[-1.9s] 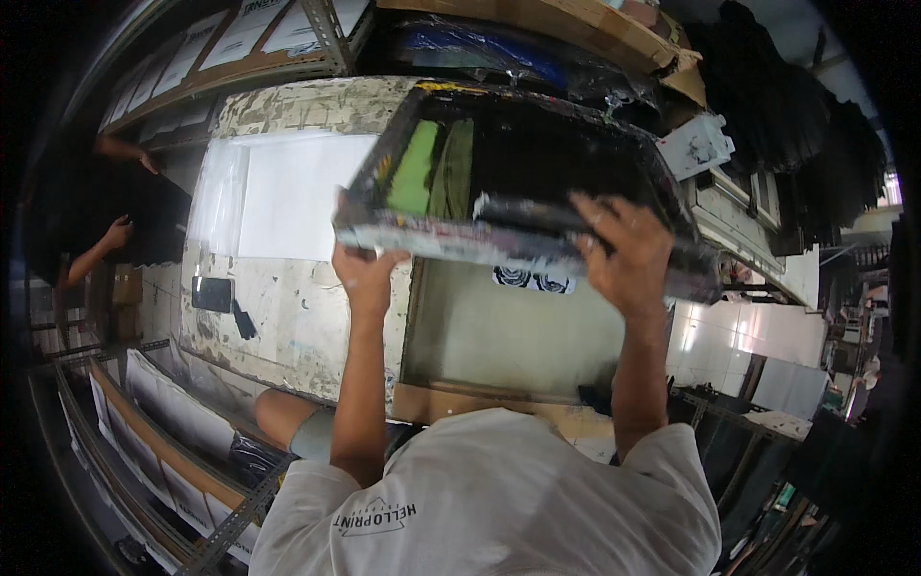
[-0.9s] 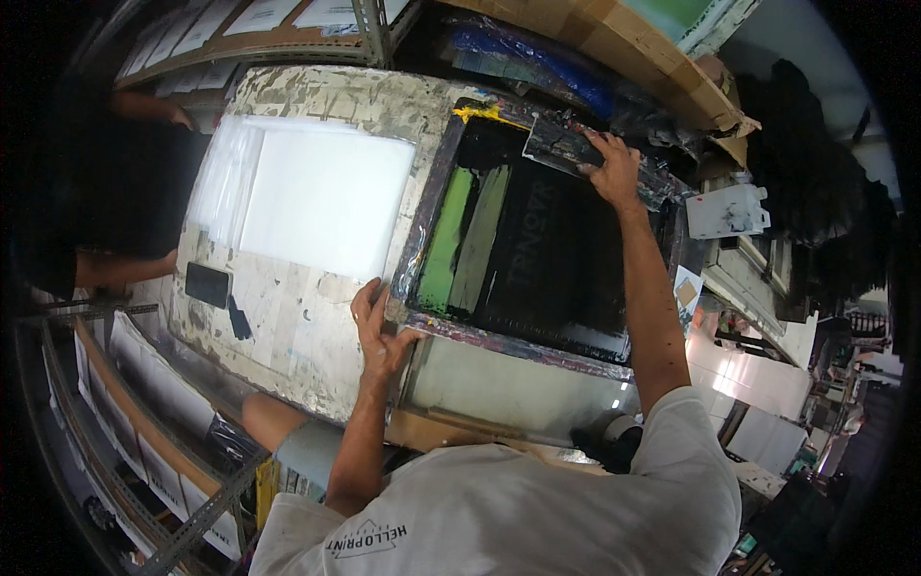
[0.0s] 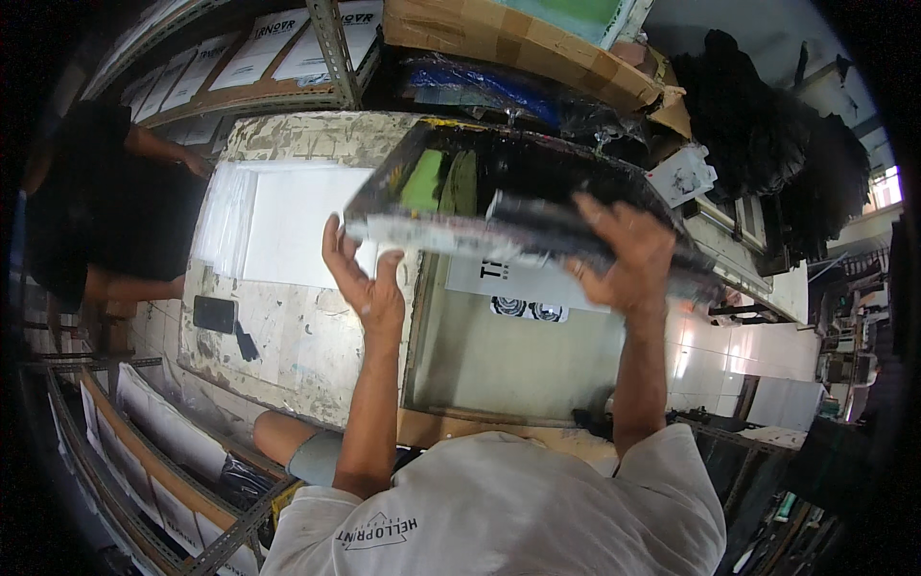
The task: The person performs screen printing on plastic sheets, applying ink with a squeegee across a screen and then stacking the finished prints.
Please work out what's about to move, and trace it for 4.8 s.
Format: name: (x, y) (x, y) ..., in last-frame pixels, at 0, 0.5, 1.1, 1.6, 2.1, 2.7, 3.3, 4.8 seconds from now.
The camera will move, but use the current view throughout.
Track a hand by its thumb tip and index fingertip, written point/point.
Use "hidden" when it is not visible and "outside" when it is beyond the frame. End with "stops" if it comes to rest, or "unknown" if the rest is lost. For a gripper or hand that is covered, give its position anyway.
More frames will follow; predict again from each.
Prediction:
ink-stained screen printing frame: (525, 199) (559, 134) (559, 120) (543, 117) (544, 116) (543, 109) (534, 108) (560, 118)
black squeegee: (573, 223) (627, 101) (626, 88) (618, 85) (620, 81) (617, 76) (615, 66) (642, 80)
translucent plastic sheet: (518, 279) (534, 241) (539, 237) (381, 235) (180, 159) (180, 159) (180, 159) hidden
translucent plastic sheet: hidden hidden hidden hidden (323, 218) (363, 229) (490, 232) (455, 274)
left hand: (397, 252)/(347, 221) (464, 282)/(450, 276) (457, 267)/(453, 267) (291, 278)/(287, 280) (362, 266)/(348, 251) (421, 258)/(413, 238) (477, 251)/(467, 222) (487, 282)/(472, 241)
right hand: (563, 263)/(578, 197) (597, 116)/(623, 77) (602, 103)/(622, 69) (610, 96)/(620, 61) (614, 100)/(629, 65) (613, 93)/(621, 57) (612, 92)/(619, 57) (601, 84)/(618, 59)

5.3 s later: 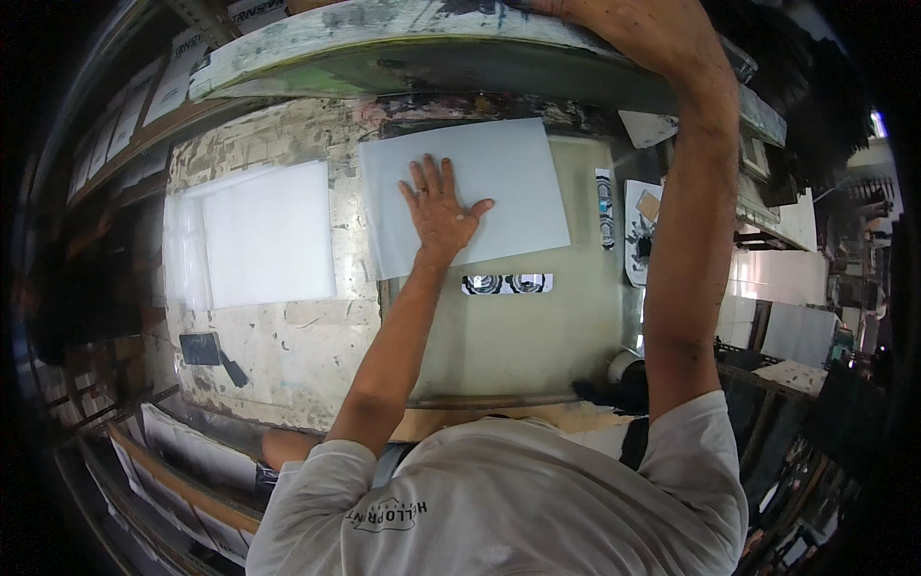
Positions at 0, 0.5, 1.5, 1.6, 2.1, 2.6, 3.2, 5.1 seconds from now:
ink-stained screen printing frame: (486, 58) (500, 63) (486, 84) (474, 132) (477, 201) (475, 203) (480, 200) (469, 66)
black squeegee: hidden hidden (530, 22) (534, 78) (521, 277) (511, 135) (519, 176) (567, 12)
translucent plastic sheet: (465, 196) (504, 205) (502, 214) (502, 214) hidden hidden hidden (221, 281)
left hand: (490, 203)/(444, 161) (533, 223)/(494, 176) (500, 220)/(456, 171) (407, 223)/(345, 188) (388, 322)/(342, 292) (393, 328)/(346, 299) (381, 326)/(341, 299) (258, 302)/(240, 304)
right hand: outside (513, 3)/outside (534, 53)/(553, 6) (542, 112)/(544, 49) (504, 279)/(488, 244) (502, 149)/(488, 108) (508, 178)/(484, 157) (556, 42)/outside

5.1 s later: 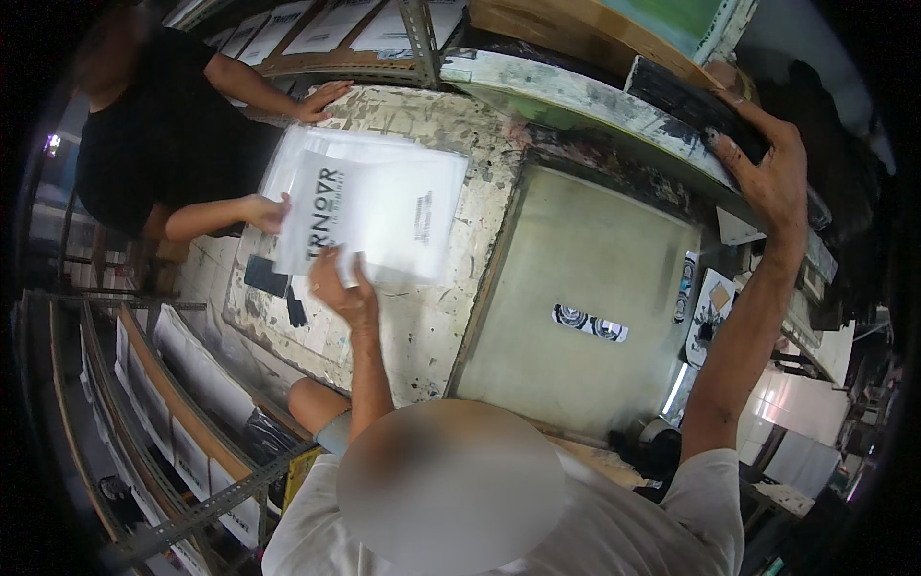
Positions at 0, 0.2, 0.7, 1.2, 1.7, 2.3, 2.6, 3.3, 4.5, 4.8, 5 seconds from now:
black squeegee: (719, 120) (719, 117) (707, 111) (708, 111) (714, 110) (736, 118) (738, 116) (719, 99) (727, 111) stops
translucent plastic sheet: (367, 213) (206, 156) (206, 156) (206, 156) (206, 156) hidden hidden hidden hidden hidden hidden
translucent plastic sheet: hidden hidden hidden hidden hidden hidden hidden hidden hidden (380, 192) (438, 203)
stack of blank plastic sheets: (389, 187) (389, 187) (389, 187) (389, 187) (389, 187) (389, 187) (372, 201) (369, 277) (353, 191) stops
left hand: (358, 255)/(340, 249) (430, 258)/(415, 241) (435, 250)/(427, 247) (433, 235)/(427, 235) (383, 223)/(364, 207) (315, 194)/(292, 178) (315, 194)/(305, 185) (321, 257)/(323, 241) (280, 196)/(292, 169) (432, 223)/(403, 187) (471, 246)/(454, 203)
right hand: (708, 140)/(728, 99) (711, 140)/(733, 104) (713, 137)/(733, 99) (714, 137)/(731, 101) (728, 134)/(746, 102) (745, 146)/(753, 107) (747, 145)/(756, 107) (728, 118)/(745, 91) (734, 136)/(752, 104) stops

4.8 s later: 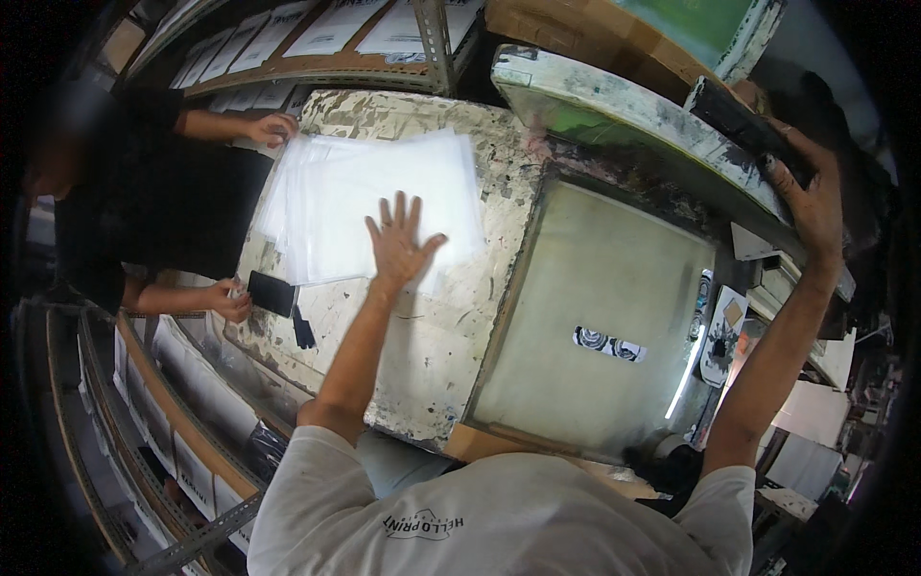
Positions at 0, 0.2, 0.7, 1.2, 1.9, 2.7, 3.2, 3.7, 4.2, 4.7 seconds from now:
ink-stained screen printing frame: (669, 148) (669, 150) (671, 152) (678, 159) (726, 189) (695, 228) (619, 269) (607, 265) (607, 264) (649, 252)
black squeegee: (757, 135) (754, 137) (756, 145) (754, 145) (776, 164) (733, 204) (630, 345) (649, 219) (653, 221) (677, 298)
translucent plastic sheet: (391, 206) (454, 219) (449, 216) (492, 226) (620, 266) (653, 290) stops
left hand: (446, 239)/(414, 200) (488, 264)/(470, 218) (496, 267)/(497, 260) (537, 278)/(536, 261) (637, 333)/(653, 317) (594, 278)/(565, 220) (497, 347)/(455, 295) (495, 352)/(457, 305) (488, 347)/(451, 307) (490, 285)/(428, 245)
right hand: (765, 163)/(778, 128) (764, 162)/(778, 129) (749, 157)/(765, 124) (746, 159)/(763, 128) (742, 145)/(755, 122) (721, 217)/(741, 169) (616, 342)/(617, 306) (635, 229)/(639, 188) (640, 221)/(632, 197) (658, 327)/(685, 272)

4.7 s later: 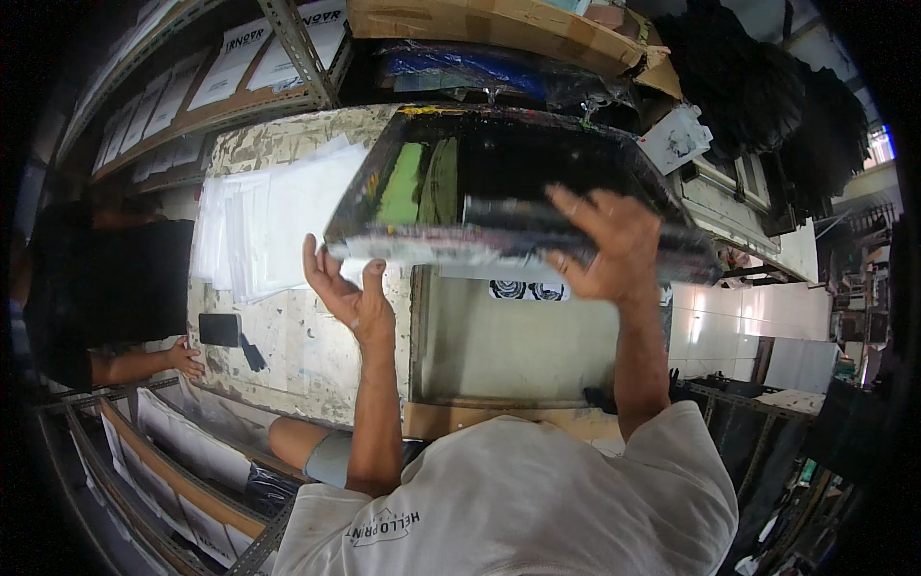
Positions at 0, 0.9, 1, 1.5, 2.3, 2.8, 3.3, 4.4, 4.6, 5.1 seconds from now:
ink-stained screen printing frame: (515, 184) (525, 87) (523, 85) (519, 83) (527, 89) (552, 91) (546, 98) (504, 219) (502, 221) (508, 215)
black squeegee: (554, 217) (586, 40) (583, 43) (582, 45) (579, 47) (580, 44) (580, 49) (540, 214) (541, 153) (541, 169)
translucent plastic sheet: (504, 271) (464, 206) (423, 210) (254, 275) (254, 275) hidden hidden hidden hidden hidden
translucent plastic sheet: hidden hidden hidden (353, 211) (451, 227) (527, 222) (529, 221) hidden hidden hidden
left hand: (383, 260)/(321, 240) (361, 252)/(366, 256) (319, 265)/(324, 268) (393, 249)/(379, 238) (479, 259)/(473, 228) (553, 261)/(554, 230) (547, 264)/(550, 231) (416, 326)/(379, 295) stops
right hand: (546, 251)/(551, 189) (575, 59)/(590, 27) (578, 59)/(593, 16) (585, 66)/(606, 28) (578, 59)/(593, 24) (563, 54)/(583, 26) (568, 61)/(589, 22) (533, 227)/(524, 186) (532, 167)/(523, 128) (536, 172)/(518, 152)

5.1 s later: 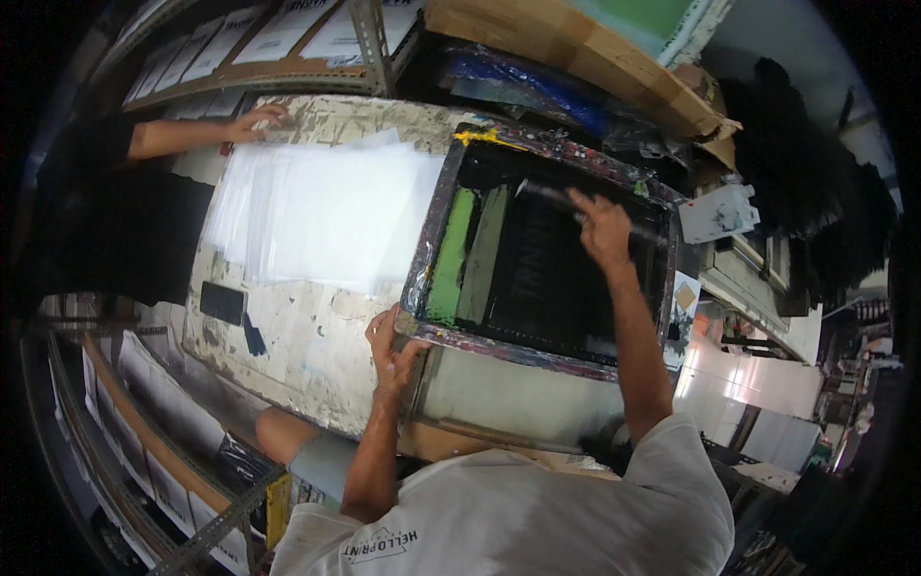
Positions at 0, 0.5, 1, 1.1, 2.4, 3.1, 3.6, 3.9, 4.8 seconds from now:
ink-stained screen printing frame: (547, 252) (573, 244) (621, 169) (624, 161) (604, 137) (603, 141) (607, 154) (634, 163) (607, 227)
black squeegee: (590, 213) (613, 301) (692, 152) (694, 145) (677, 126) (678, 122) (684, 126) (689, 134) (654, 212)
translucent plastic sheet: hidden hidden (589, 274) (588, 272) (332, 240) (332, 240) (332, 240) (332, 240) hidden
translucent plastic sheet: hidden hidden hidden hidden hidden (368, 216) (504, 262) (564, 249) (594, 301)
left hand: (429, 344)/(399, 307) (412, 283)/(371, 250) (483, 296)/(469, 294) (487, 289)/(476, 292) (435, 274)/(429, 263) (408, 242)/(407, 241) (516, 301)/(514, 267) (565, 289)/(573, 256) (478, 260)/(414, 208)
right hand: (584, 215)/(571, 191) (590, 327)/(612, 274) (662, 163)/(687, 120) (665, 156)/(689, 115) (674, 156)/(692, 111) (674, 150)/(696, 110) (671, 150)/(695, 111) (672, 146)/(689, 109) (636, 242)/(657, 188)

